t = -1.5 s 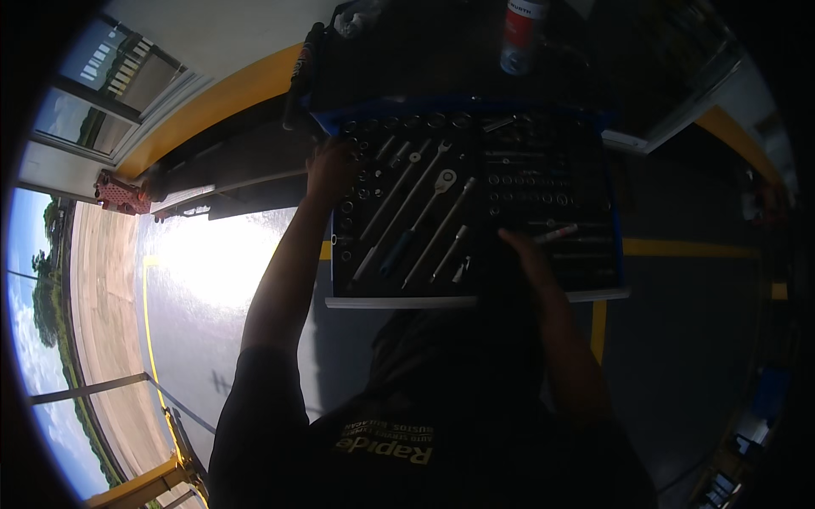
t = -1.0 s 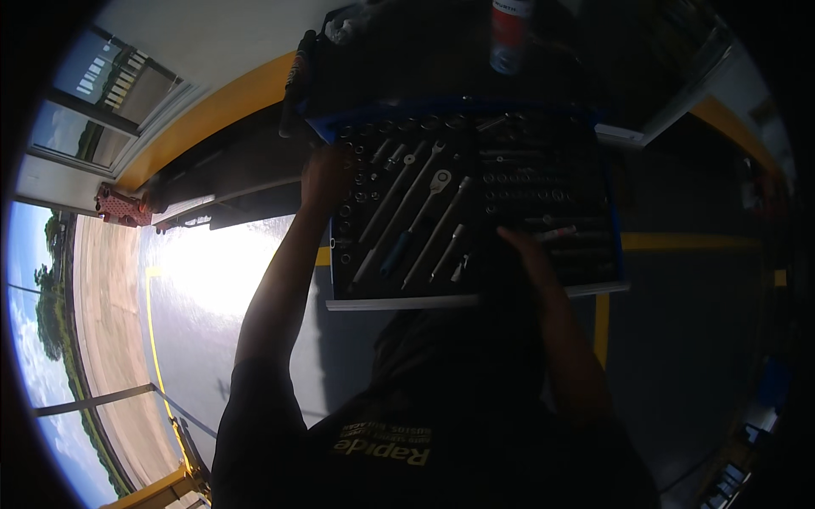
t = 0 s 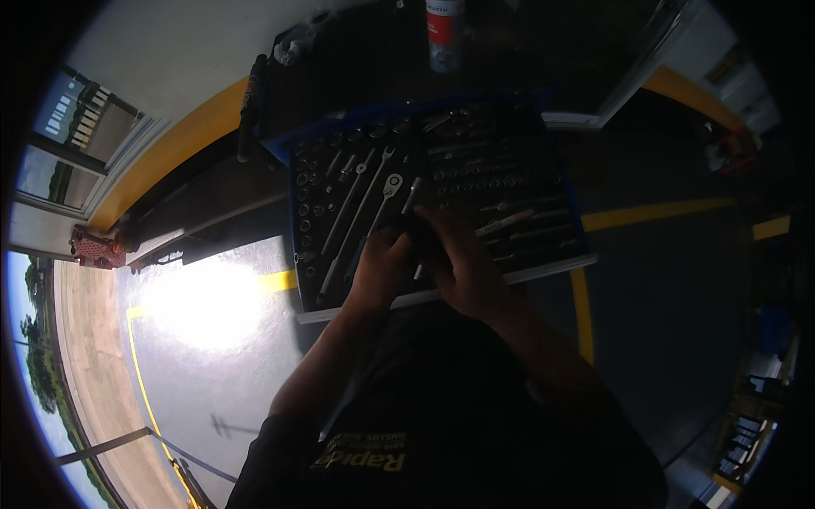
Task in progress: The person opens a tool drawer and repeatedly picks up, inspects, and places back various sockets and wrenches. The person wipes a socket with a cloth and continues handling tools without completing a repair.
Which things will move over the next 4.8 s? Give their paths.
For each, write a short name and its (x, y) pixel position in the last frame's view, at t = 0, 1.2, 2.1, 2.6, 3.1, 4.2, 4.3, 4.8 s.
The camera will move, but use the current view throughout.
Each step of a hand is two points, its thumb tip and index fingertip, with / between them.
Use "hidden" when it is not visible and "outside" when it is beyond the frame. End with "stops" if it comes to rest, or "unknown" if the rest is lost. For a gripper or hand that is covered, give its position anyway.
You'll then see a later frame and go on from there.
black cloth: (425, 244) (437, 262) (443, 253) (442, 259) (443, 261) (430, 271) (430, 270) (436, 265)
chrome socket: hidden hidden (409, 261) (410, 261) (428, 249) hidden hidden hidden
left hand: (413, 232)/(425, 237) (427, 263)/(423, 256) (427, 265)/(420, 246) (417, 255)/(418, 239) (434, 256)/(425, 240) (414, 253)/(418, 255) (415, 261)/(415, 257) (419, 261)/(420, 254)
right hand: (423, 251)/(421, 213) (445, 258)/(445, 239) (447, 244)/(448, 228) (450, 249)/(453, 229) (442, 245)/(447, 227) (433, 264)/(436, 247) (438, 255)/(439, 240) (447, 258)/(448, 238)

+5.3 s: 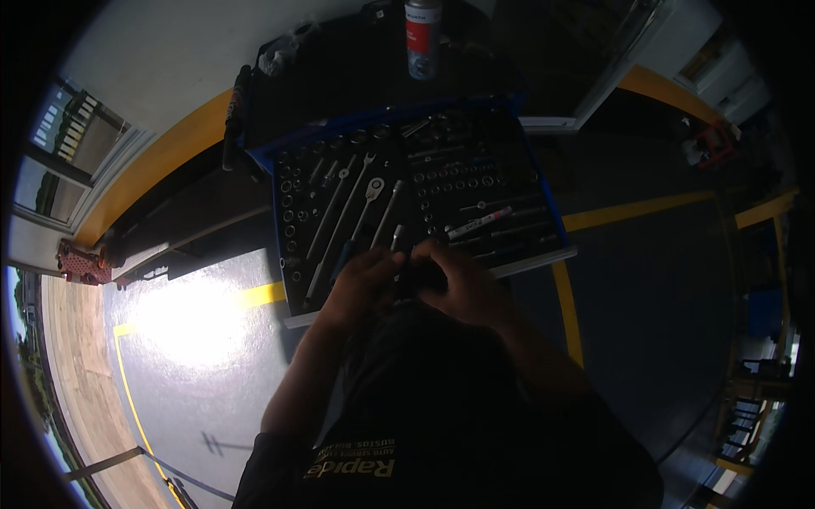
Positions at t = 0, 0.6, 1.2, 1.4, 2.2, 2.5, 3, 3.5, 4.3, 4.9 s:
black cloth: (425, 277) (428, 282) (433, 284) (433, 284) (441, 274) (442, 274) (442, 274) (441, 275) (441, 238) (432, 247)
chrome socket: (399, 276) (399, 280) (405, 279) (402, 275) (291, 194) (292, 195) hidden hidden hidden hidden
chrome socket: hidden hidden hidden hidden hidden hidden hidden (299, 187) (331, 205) (397, 246)
left hand: (394, 256)/(398, 269) (397, 256)/(401, 267) (414, 286)/(410, 273) (408, 283)/(409, 267) (302, 198)/(292, 188) (300, 200)/(290, 190) (293, 182)/(289, 178) (301, 193)/(294, 188) (312, 192)/(319, 200) (377, 242)/(386, 248)
right hand: (416, 291)/(416, 261) (419, 289)/(421, 270) (426, 262)/(429, 265) (425, 257)/(424, 260) (443, 240)/(442, 234) (444, 241)/(442, 234) (440, 240)/(437, 237) (439, 241)/(438, 234) (444, 216)/(432, 209) (433, 223)/(434, 197)

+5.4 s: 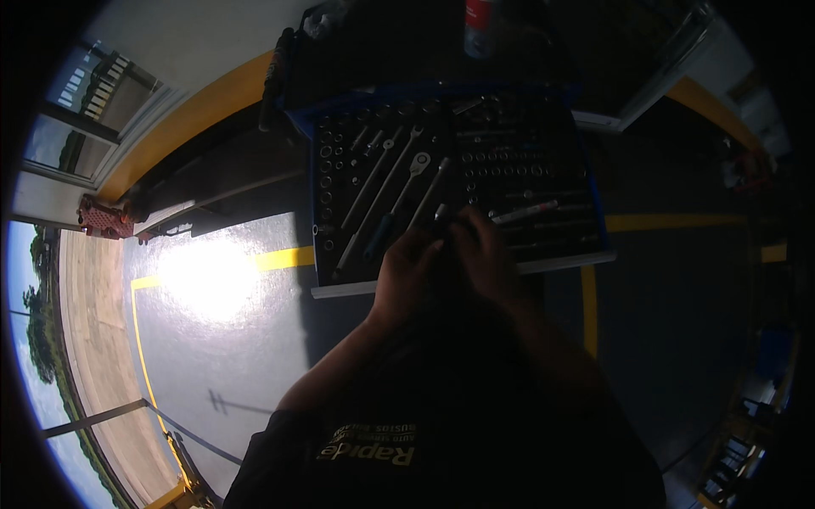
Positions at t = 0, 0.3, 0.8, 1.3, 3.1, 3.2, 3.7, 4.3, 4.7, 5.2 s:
left hand: (435, 244)/(437, 245) (435, 253)/(441, 241) (433, 243)/(434, 231) (436, 250)/(440, 231) (453, 258)/(448, 242) (452, 249)/(446, 236) (447, 242)/(442, 225) (442, 231)/(436, 224) (431, 238)/(434, 227) (424, 235)/(433, 230)
right hand: (452, 226)/(452, 220) (453, 229)/(442, 225) (454, 238)/(457, 223) (459, 230)/(454, 226) (460, 223)/(468, 215) (461, 220)/(465, 212) (456, 218)/(463, 213) (469, 212)/(466, 209) (453, 230)/(455, 212) (445, 233)/(449, 214)

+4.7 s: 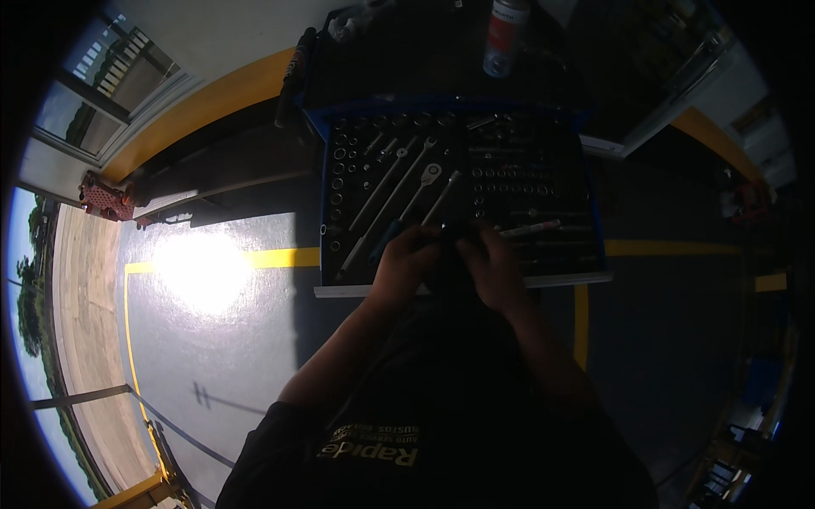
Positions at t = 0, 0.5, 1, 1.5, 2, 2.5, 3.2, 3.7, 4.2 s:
black cloth: (452, 257) (443, 258) (446, 254) (469, 258) stops
chrome socket: hidden hidden (425, 258) (378, 205) hidden hidden hidden hidden hidden
left hand: (439, 247)/(442, 237) (432, 243)/(440, 240) (429, 258)/(429, 238) (384, 217)/(388, 202) (353, 192)/(342, 177) (350, 187)/(343, 178) (325, 202)/(321, 194) (332, 224)/(325, 216) (333, 231)/(330, 225)
right hand: (461, 241)/(464, 223) (454, 243)/(458, 225) (452, 233)/(457, 221) (487, 223)/(479, 221) (480, 224)/(482, 217) (480, 224)/(480, 216) stops

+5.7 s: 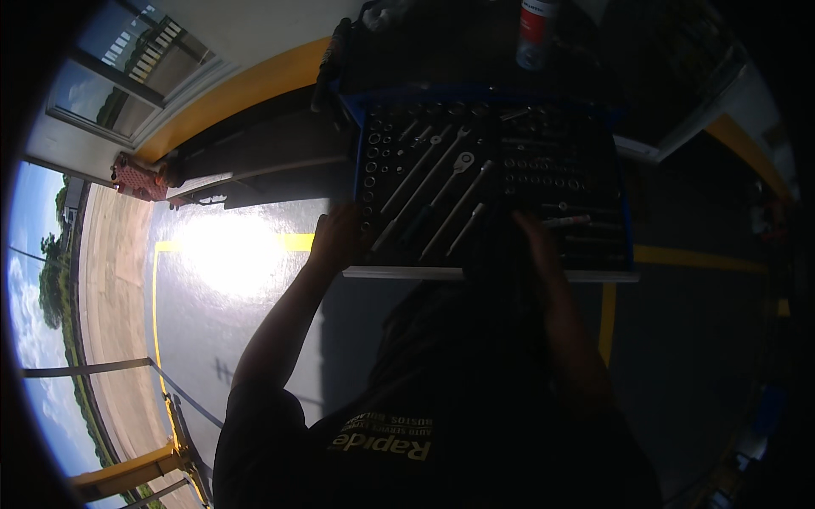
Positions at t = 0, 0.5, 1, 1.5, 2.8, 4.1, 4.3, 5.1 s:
black cloth: (497, 249) (498, 245) (468, 231) (486, 226) (491, 235) (487, 249) stops
small chrome socket: (362, 227) hidden hidden hidden (453, 242) (439, 246) (455, 250) (452, 217)
left hand: (371, 225)/(365, 215) (370, 225)/(364, 215) (450, 234)/(448, 217) (472, 266)/(481, 255) (482, 257)/(479, 219) (472, 249)/(468, 236) (479, 263)/(480, 232) (456, 220)/(458, 212)
right hand: (518, 213)/(508, 206) (519, 209)/(508, 205) (486, 211)/(467, 199) (498, 213)/(499, 207) (503, 216)/(494, 203) (492, 220)/(496, 214) (503, 212)/(500, 211) (513, 221)/(499, 204)

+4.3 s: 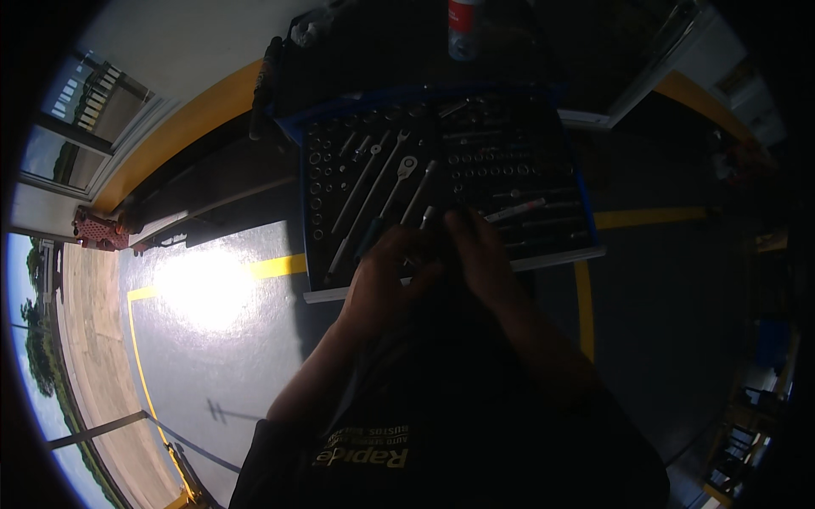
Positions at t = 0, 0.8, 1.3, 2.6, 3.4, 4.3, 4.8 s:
black cloth: (443, 248) (443, 251) (445, 255) (449, 249) (447, 264) stops
small chrome socket: (407, 262) (400, 229) (428, 252) (402, 265) hidden hidden hidden
left hand: (434, 271)/(430, 240) (404, 231)/(406, 221) (426, 254)/(420, 241) (428, 268)/(416, 249) (322, 254)/(316, 244) (323, 251)/(315, 241) (320, 226)/(308, 212)
right hand: (452, 214)/(450, 212) (463, 222)/(447, 206) (440, 238)/(442, 224) (450, 219)/(445, 216) (451, 224)/(442, 217) stops

